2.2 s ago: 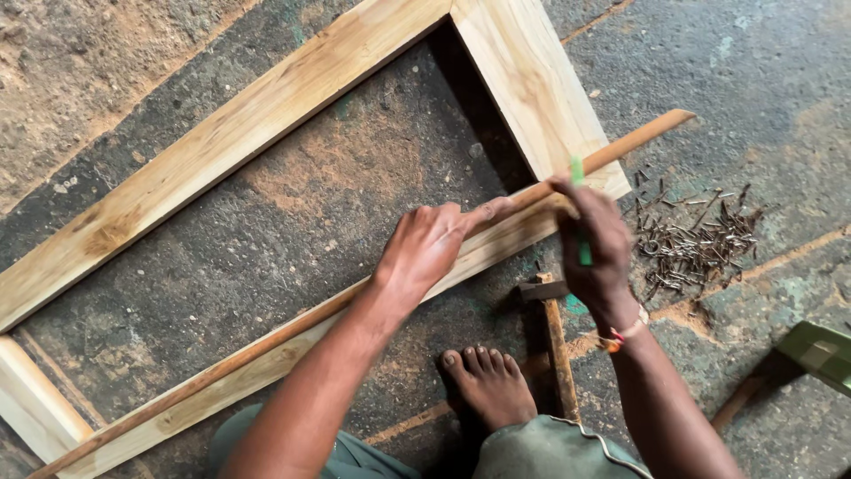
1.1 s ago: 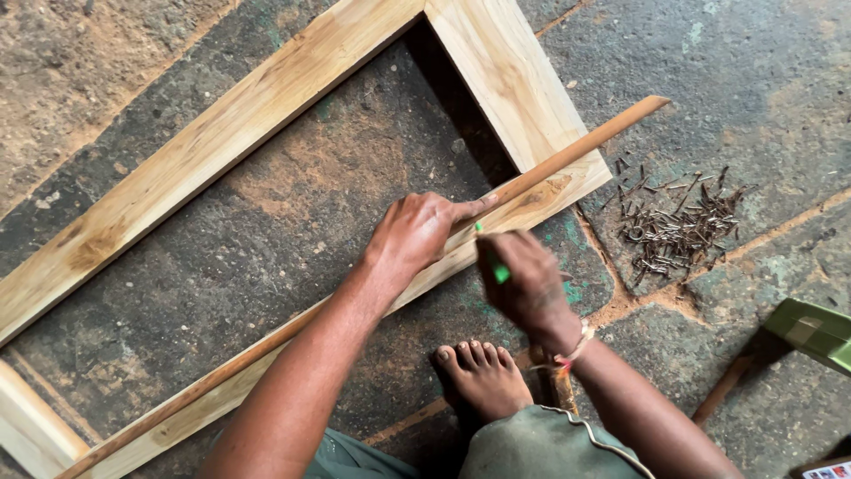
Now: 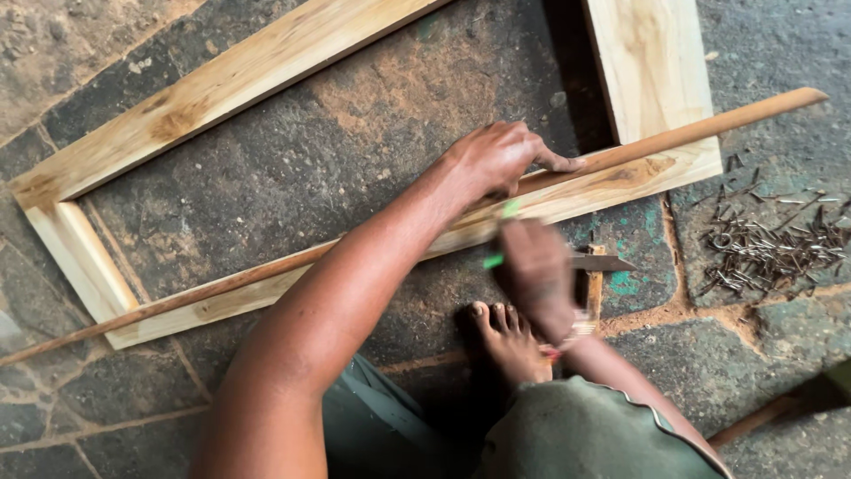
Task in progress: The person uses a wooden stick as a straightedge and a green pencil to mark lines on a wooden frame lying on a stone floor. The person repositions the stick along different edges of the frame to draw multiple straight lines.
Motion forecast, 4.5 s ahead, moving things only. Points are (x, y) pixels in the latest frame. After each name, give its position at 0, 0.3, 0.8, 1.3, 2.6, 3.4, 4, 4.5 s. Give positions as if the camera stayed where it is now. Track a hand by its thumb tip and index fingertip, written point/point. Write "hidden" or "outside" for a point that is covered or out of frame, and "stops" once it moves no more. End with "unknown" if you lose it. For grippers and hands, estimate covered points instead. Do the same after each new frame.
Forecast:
long thin wooden stick: (339, 249) (338, 244) (347, 241) (388, 195) outside outside outside outside
green pencil: (501, 236) (474, 251) (712, 183) (748, 131) (678, 163) (651, 117) stops
left hand: (535, 182)/(561, 166) (526, 175)/(565, 160) (523, 177)/(558, 167) (488, 168)/(489, 177) (601, 7)/outside outside outside (618, 74)/outside
right hand: (502, 237)/(499, 235) (476, 265)/(467, 235) (696, 160)/(697, 151) (699, 141)/(714, 126) (638, 152)/(652, 147) (626, 122)/(627, 109) (625, 123)/(627, 113) (627, 130)/(631, 114)

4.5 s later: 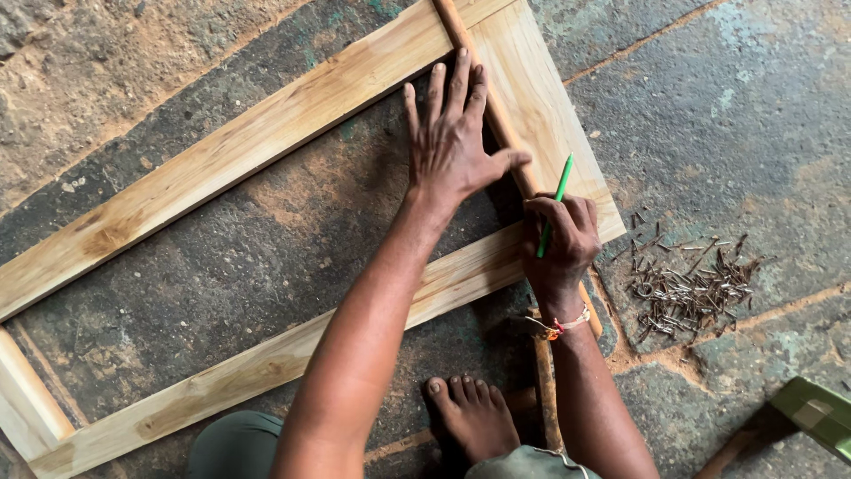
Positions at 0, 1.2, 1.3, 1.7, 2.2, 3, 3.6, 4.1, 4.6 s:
long thin wooden stick: (471, 56) (467, 59) (471, 66) (470, 68) (468, 62) (465, 56) (459, 37) (304, 79) (205, 183)
green pencil: (555, 206) (523, 50) (545, 103) (596, 247) (544, 111) (583, 179) (592, 285) (628, 183) (453, 24)
left hand: (522, 159)/(475, 69) (526, 180)/(469, 69) (526, 178)/(469, 68) (526, 178)/(467, 68) (526, 180)/(469, 70) (529, 178)/(469, 67) (508, 169)/(491, 69) (356, 90)/(344, 92) (281, 151)/(259, 137)
right hand: (535, 215)/(533, 202) (499, 57)/(498, 56) (517, 110)/(516, 103) (578, 251)/(575, 237) (525, 124)/(530, 132) (548, 182)/(546, 178) (563, 277)/(581, 262) (588, 187)/(603, 182) (439, 44)/(431, 37)

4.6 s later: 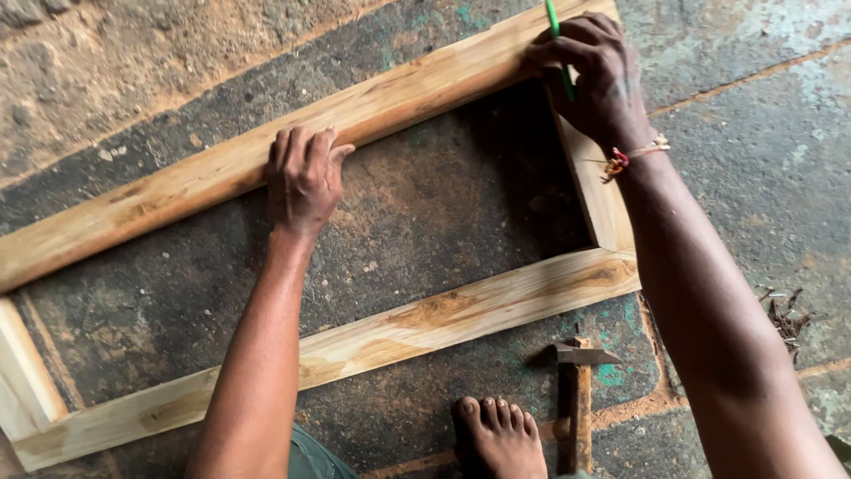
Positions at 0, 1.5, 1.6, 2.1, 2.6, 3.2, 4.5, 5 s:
long thin wooden stick: (273, 173) (255, 186) (254, 186) (243, 187) (241, 187) (236, 189) (243, 188) (220, 195)
green pencil: (560, 47) (558, 63) (558, 61) (557, 64) (558, 63) (413, 70) (592, 2) (374, 76)
left hand: (348, 148)/(330, 132) (337, 142)/(341, 141) (335, 146)/(339, 139) (368, 156)/(364, 124) (432, 144)/(439, 97) (449, 146)/(437, 103) (473, 153)/(431, 103) (464, 157)/(422, 129)
right hand: (540, 63)/(534, 56) (552, 64)/(541, 75) (553, 64)/(541, 73) (553, 71)/(537, 78) (545, 68)/(539, 75) (399, 81)/(393, 87) outside/(582, 6) (374, 96)/(389, 98)

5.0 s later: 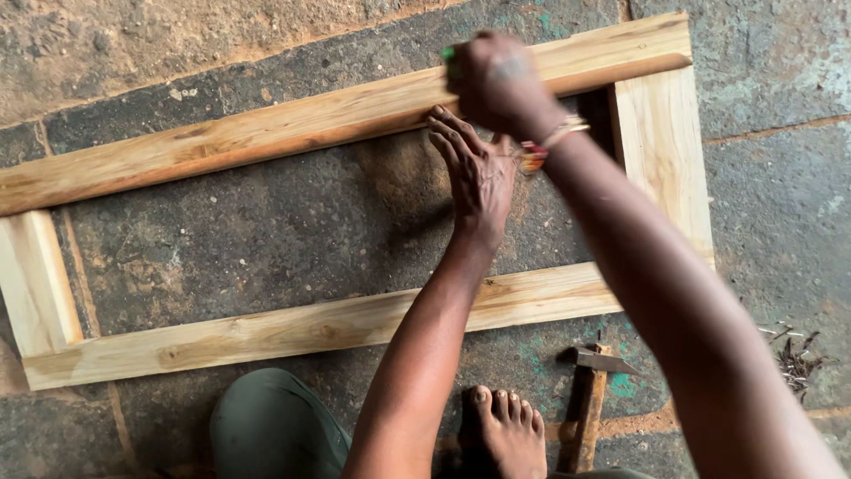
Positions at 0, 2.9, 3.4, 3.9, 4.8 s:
long thin wooden stick: (279, 146) (365, 119) (350, 127) (389, 123) (340, 124)
green pencil: (451, 59) (638, 67) (671, 64) (790, 56) (716, 63)
rectangular pale wooden frame: (332, 216) (332, 216) (389, 198) (429, 204) (442, 199)
right hand: (446, 77)/(460, 82) (594, 92)/(616, 58) (630, 90)/(645, 58) (749, 82)/(769, 50) (694, 82)/(689, 75)

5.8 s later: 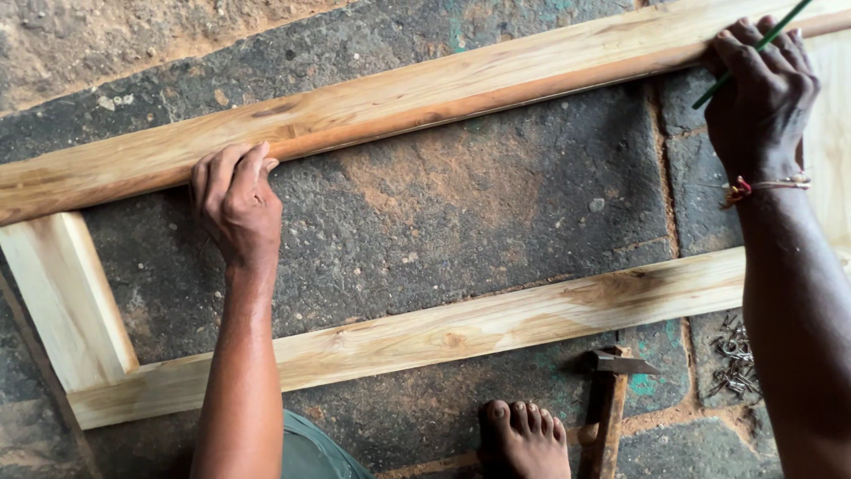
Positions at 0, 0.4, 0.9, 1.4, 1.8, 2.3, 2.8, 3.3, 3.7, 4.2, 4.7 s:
green pencil: (753, 52) (751, 56) (745, 59) (734, 72) (745, 61) (753, 58) (483, 65) (668, 28) (595, 29) (576, 69) (611, 74)
left hand: (264, 158)/(262, 146) (264, 161)/(262, 147) (265, 161)/(263, 146) (347, 143)/(362, 136) (433, 130)/(443, 102) (450, 129)/(448, 107) (448, 123)/(445, 109) (445, 129)/(444, 111) (442, 128)/(444, 111) (443, 126)/(444, 110) (283, 147)/(289, 133)
right hand: (729, 66)/(721, 56) (733, 65)/(721, 58) (740, 75)/(724, 64) (729, 59)/(714, 56) (729, 71)/(721, 62) (726, 44)/(723, 22) (465, 68)/(472, 73) (654, 31)/(661, 30) (574, 55)/(594, 66) (568, 68)/(549, 50) (609, 87)/(595, 90)

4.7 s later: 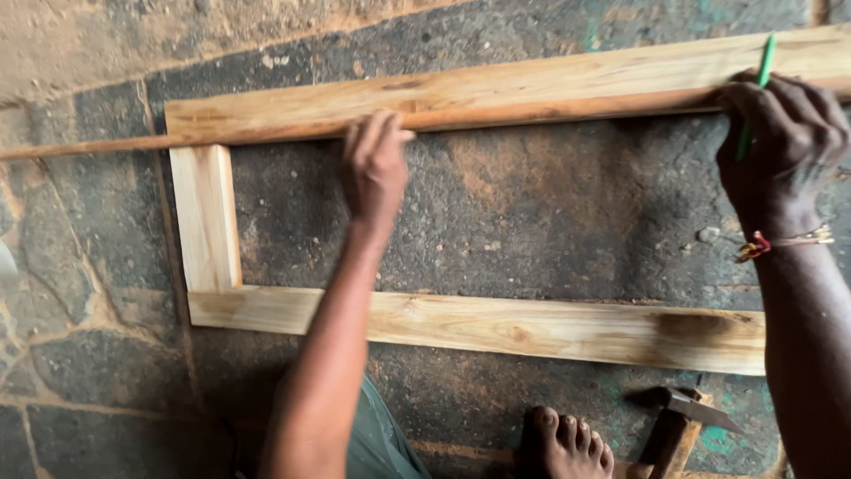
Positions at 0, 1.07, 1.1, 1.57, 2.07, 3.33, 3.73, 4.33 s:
long thin wooden stick: (432, 120) (397, 121) (396, 122) (418, 122) (427, 124) (443, 123) (422, 124) (373, 120)
green pencil: (757, 96) (416, 80) (412, 81) (601, 56) (507, 74) (500, 98) (516, 109) (510, 110)
left hand: (397, 120)/(405, 108) (376, 125)/(380, 114) (375, 124)/(380, 114) (363, 134)/(370, 118) (364, 134)/(371, 124) unknown
right hand: (750, 109)/(732, 111) (395, 84)/(400, 89) (393, 86)/(399, 90) (575, 69)/(580, 76) (501, 90)/(516, 98) (509, 149)/(492, 133) (531, 156)/(518, 113) (505, 116)/(488, 121)

